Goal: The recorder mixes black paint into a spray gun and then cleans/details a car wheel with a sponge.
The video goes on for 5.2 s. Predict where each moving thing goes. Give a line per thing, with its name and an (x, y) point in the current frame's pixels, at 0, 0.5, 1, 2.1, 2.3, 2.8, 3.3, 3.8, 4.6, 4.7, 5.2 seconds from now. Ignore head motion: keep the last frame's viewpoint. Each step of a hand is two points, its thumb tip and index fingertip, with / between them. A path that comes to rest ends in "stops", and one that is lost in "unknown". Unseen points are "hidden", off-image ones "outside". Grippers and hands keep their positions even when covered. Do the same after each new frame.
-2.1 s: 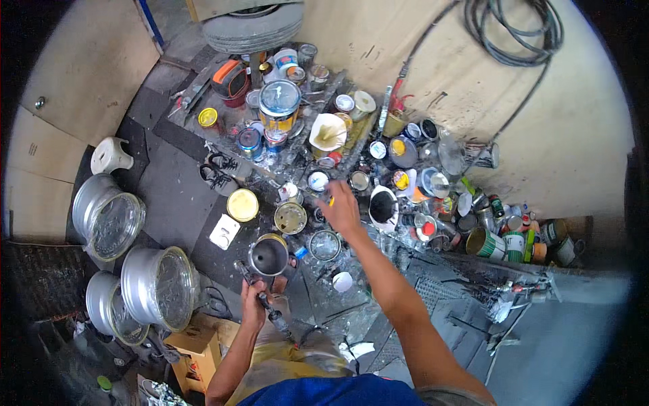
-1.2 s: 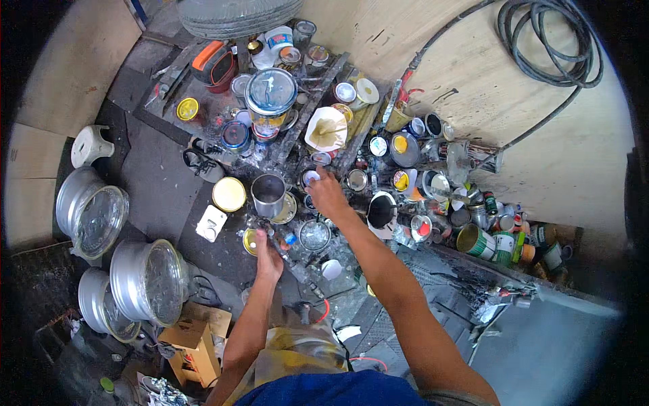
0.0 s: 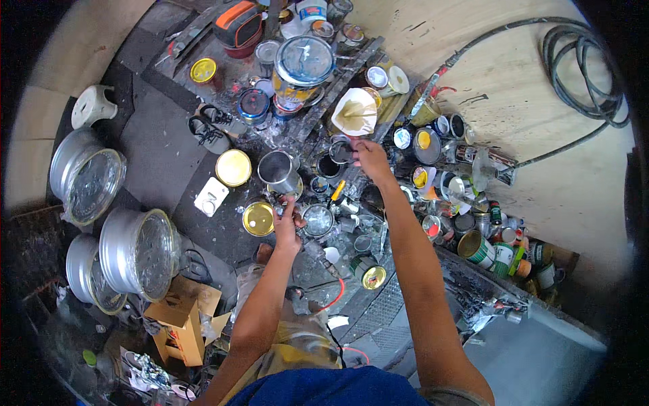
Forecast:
spray gun with metal cup: (278, 185) (263, 192) (268, 201) (271, 203) (278, 204) (286, 207) (278, 206) (277, 210) (286, 218) (287, 217) (281, 218)
small blue-white can lid with dark underside: (403, 138) (403, 138) (403, 138) (403, 153) (390, 154) (383, 150) stops
flat metal stirring stick: (424, 96) (424, 96) (424, 96) (424, 96) (424, 96) (424, 96) (424, 96) (427, 107) (433, 136) stops
red air hose: (339, 292) (323, 301) (364, 341) (365, 339) (365, 339) (366, 338) (363, 336) (362, 337) (367, 336) stops
left hand: (294, 199)/(287, 200) (274, 205)/(278, 215) (278, 215)/(277, 215) (284, 219)/(280, 219) (290, 221)/(285, 218) (294, 225)/(289, 216) (288, 222)/(283, 216) (285, 227)/(280, 222) (293, 234)/(286, 229) stops
right hand: (356, 141)/(353, 144) (401, 105)/(419, 111) (402, 115)/(419, 117) (410, 145)/(406, 146) (401, 156)/(396, 155) (390, 150)/(387, 149) (396, 139)/(402, 140) (412, 112)/(419, 119) (418, 137)/(417, 145) stops

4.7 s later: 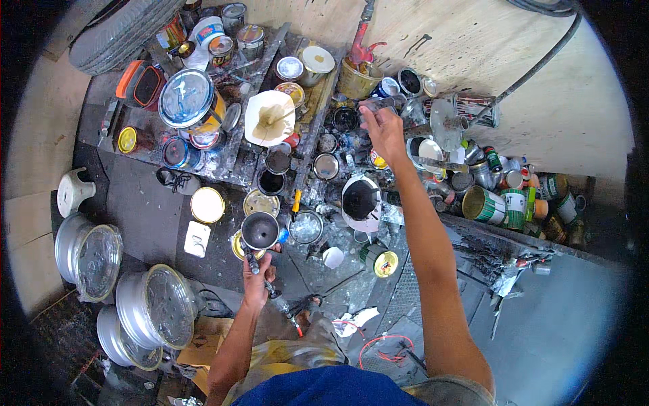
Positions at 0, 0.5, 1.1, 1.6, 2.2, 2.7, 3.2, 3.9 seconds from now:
spray gun with metal cup: (257, 243) (252, 245) (253, 246) (252, 247) (249, 249) (249, 250) (251, 250) (242, 250)
flat metal stirring stick: (374, 105) (374, 102) (376, 105) (376, 104) (398, 122) (409, 151) (409, 148) (325, 81)
left hand: (269, 258)/(262, 254) (264, 259)/(257, 256) (265, 259)/(259, 257) (264, 260)/(258, 257) (261, 262)/(254, 260) (261, 265)/(254, 261) (262, 262)/(256, 259) (254, 264)/(246, 261)
right hand: (362, 110)/(365, 118) (360, 109)/(366, 122) (363, 111)/(364, 111) (360, 109)/(360, 107) (395, 119)/(392, 118) (420, 153)/(411, 144) (416, 150)/(408, 143) (326, 100)/(329, 84)

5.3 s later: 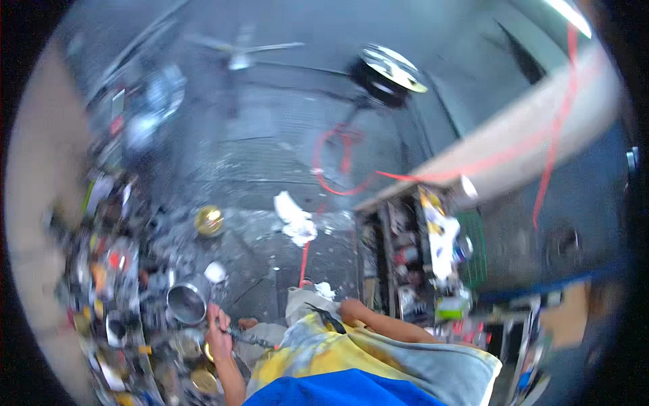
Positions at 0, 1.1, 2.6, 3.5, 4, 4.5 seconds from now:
spray gun with metal cup: (198, 311) (356, 221) (311, 195) (276, 237) (229, 249) (197, 344)
white paper cone strainer: hidden (450, 362) (450, 343) (299, 236) (214, 241) (170, 340)
red air hose: (306, 254) (373, 270) (365, 268) (293, 277) (297, 258) (274, 289)
left hand: (212, 307)/(216, 310) (350, 235)/(343, 228) (315, 209)/(299, 210) (289, 263)/(267, 242) (252, 265)/(222, 263) (210, 342)/(199, 342)
right hand: (337, 316)/(339, 310) (320, 366)/(319, 369) (447, 347)/(441, 348) (311, 265)/(301, 249) (252, 239)/(239, 233) (170, 352)/(149, 347)

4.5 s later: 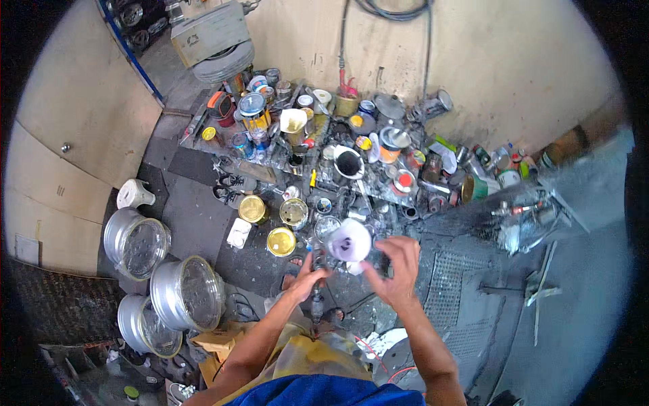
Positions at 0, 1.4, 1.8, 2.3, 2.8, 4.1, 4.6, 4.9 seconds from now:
spray gun with metal cup: (324, 254) (243, 237) (249, 241) (259, 240) (256, 238) (252, 246) stops
flat metal stirring stick: hidden (332, 108) (355, 104) (376, 126) (389, 145) (310, 149) stops
white paper cone strainer: (350, 242) (253, 215) (261, 218) (273, 217) (271, 217) (261, 218) stops
red air hose: (373, 350) (337, 290) (346, 291) (349, 289) (350, 289) (338, 299) stops
left hand: (329, 273)/(322, 252) (248, 242)/(248, 235) (254, 247)/(254, 238) (265, 247)/(262, 235) (262, 244)/(260, 235) (256, 251)/(254, 238) stops
right hand: (364, 262)/(379, 245) (334, 113)/(339, 104) (350, 104)/(355, 107) (376, 125)/(378, 124) (401, 147)/(395, 150) (304, 152)/(304, 151) stops

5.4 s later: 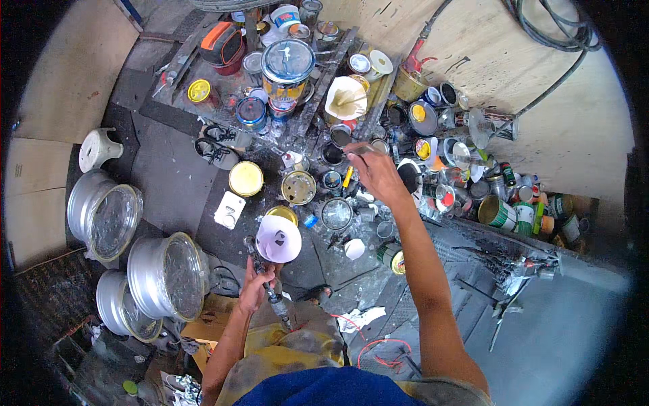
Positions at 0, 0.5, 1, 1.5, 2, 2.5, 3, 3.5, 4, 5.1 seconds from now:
spray gun with metal cup: (260, 265) (260, 264) (265, 264) (268, 262) (272, 264) (271, 259) (266, 256) stops
white paint can lid with dark underside: (341, 137) (341, 137) (341, 137) (341, 137) (341, 137) (341, 137) (341, 137) (341, 137) (341, 138) (335, 153)
flat metal stirring stick: (360, 150) (372, 155) (393, 172) (370, 199) (376, 196) (453, 192) (379, 130) (370, 134) stops
white paper cone strainer: (278, 239) (280, 239) (285, 239) (287, 238) (291, 237) (289, 232) (284, 231) stops
red air hose: (365, 337) (366, 338) (369, 339) (374, 337) (358, 321) (378, 332) (374, 335) (370, 333) (367, 331) (363, 319)
left hand: (269, 276)/(262, 250) (273, 275)/(266, 253) (276, 274)/(269, 249) (278, 274)/(271, 250) (280, 272)/(275, 252) (278, 268)/(276, 250) (276, 267)/(272, 248) (270, 266)/(266, 249) stops
right hand: (352, 159)/(349, 155) (368, 160)/(366, 153) (391, 170)/(389, 166) (367, 209)/(370, 200) (384, 200)/(378, 195) (458, 183)/(445, 180) (378, 136)/(384, 128) (354, 152)/(363, 145) (328, 154)/(328, 138) (329, 167)/(337, 163)

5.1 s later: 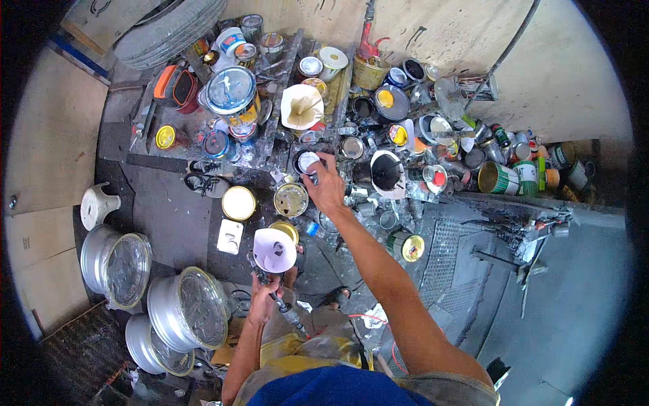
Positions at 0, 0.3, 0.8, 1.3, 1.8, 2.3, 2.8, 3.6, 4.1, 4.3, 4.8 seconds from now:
spray gun with metal cup: (264, 276) (263, 277) (261, 272) (262, 270) (285, 237) (319, 207) (322, 206) (316, 207) (324, 190) (316, 179) (259, 231)
white paper cone strainer: (275, 251) (272, 252) (268, 245) (272, 245) (303, 206) (343, 162) (352, 164) (347, 164) (354, 147) (333, 142) (259, 195)
small can of black paint: (362, 108) (362, 108) (362, 108) (360, 106) (388, 112) (446, 143) (439, 160) (407, 155) (414, 115) (415, 93) (364, 100)
red air hose: (373, 319) (373, 318) (376, 314) (377, 311) (378, 324) (394, 327) (390, 336) (386, 334) (385, 331) (389, 324) (372, 327)
left hand: (273, 285)/(266, 267) (271, 286)/(265, 269) (269, 278)/(266, 262) (272, 278)/(269, 262) (297, 247)/(290, 230) (330, 216)/(320, 200) (337, 220)/(324, 199) (333, 218)/(317, 197) (339, 200)/(327, 184) (323, 192)/(317, 180) (260, 243)/(276, 236)
right hand: (306, 177)/(312, 171) (303, 179)/(305, 174) (364, 125)/(368, 93) (361, 122)/(366, 95) (381, 135)/(390, 94) (414, 170)/(428, 103) (408, 187)/(420, 114) (395, 185)/(396, 110) (403, 148)/(417, 89) (404, 118)/(421, 81) (355, 116)/(372, 93)

